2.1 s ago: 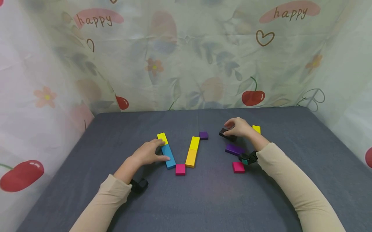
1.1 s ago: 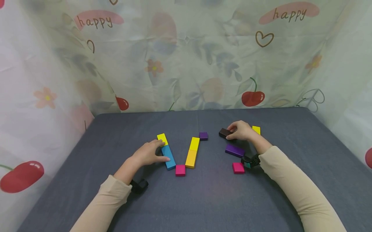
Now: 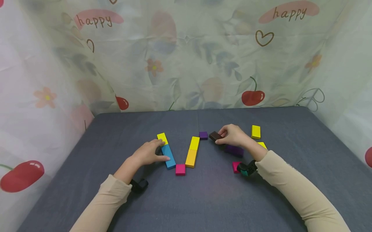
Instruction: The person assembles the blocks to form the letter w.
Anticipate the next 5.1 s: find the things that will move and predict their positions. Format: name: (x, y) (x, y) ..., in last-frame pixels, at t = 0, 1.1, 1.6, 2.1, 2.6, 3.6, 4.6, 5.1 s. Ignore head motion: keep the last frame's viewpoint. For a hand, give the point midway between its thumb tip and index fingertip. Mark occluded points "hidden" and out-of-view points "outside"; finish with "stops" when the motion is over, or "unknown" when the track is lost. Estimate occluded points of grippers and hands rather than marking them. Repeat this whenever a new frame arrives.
right hand: (216, 138) (214, 141) (215, 141) (215, 142) (214, 142) (225, 141) (232, 147) (230, 148)

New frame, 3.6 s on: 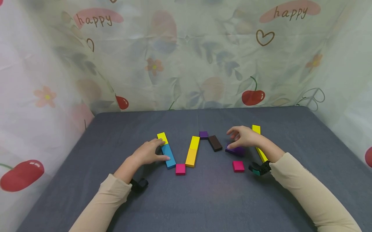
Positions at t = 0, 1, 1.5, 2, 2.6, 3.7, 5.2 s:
purple rectangular block: (235, 150) (234, 148) (231, 147) (228, 149) (223, 154) stops
right hand: (226, 140) (232, 147) (230, 147) (226, 150) (221, 154) stops

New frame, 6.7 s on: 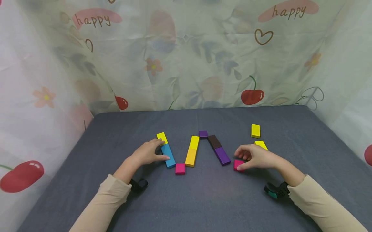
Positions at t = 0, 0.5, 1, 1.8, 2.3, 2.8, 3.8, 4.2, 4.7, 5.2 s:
long yellow block: (262, 146) (262, 146) (262, 146) (262, 146) (262, 146) (262, 146) (262, 146) (264, 154) (264, 152) (258, 146)
right hand: (235, 161) (236, 164) (236, 164) (234, 165) (234, 165) (236, 162) (260, 150) (260, 150) (260, 149) (254, 145)

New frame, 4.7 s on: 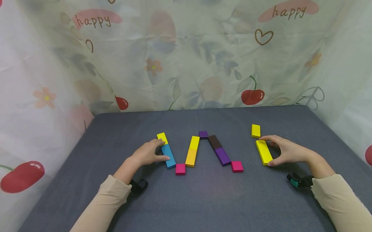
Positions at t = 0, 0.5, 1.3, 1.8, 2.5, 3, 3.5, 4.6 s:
long yellow block: (264, 153) (258, 147) (250, 147) (247, 148) (246, 150) (246, 150) (246, 151) hidden
right hand: (260, 150) (254, 145) (247, 147) (244, 149) (242, 149) stops

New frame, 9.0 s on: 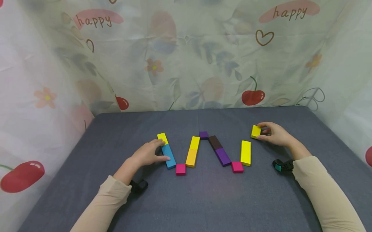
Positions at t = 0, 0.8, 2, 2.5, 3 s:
short yellow block: (256, 132) (250, 132) (247, 135) stops
right hand: (254, 131) (249, 132) (246, 134) stops

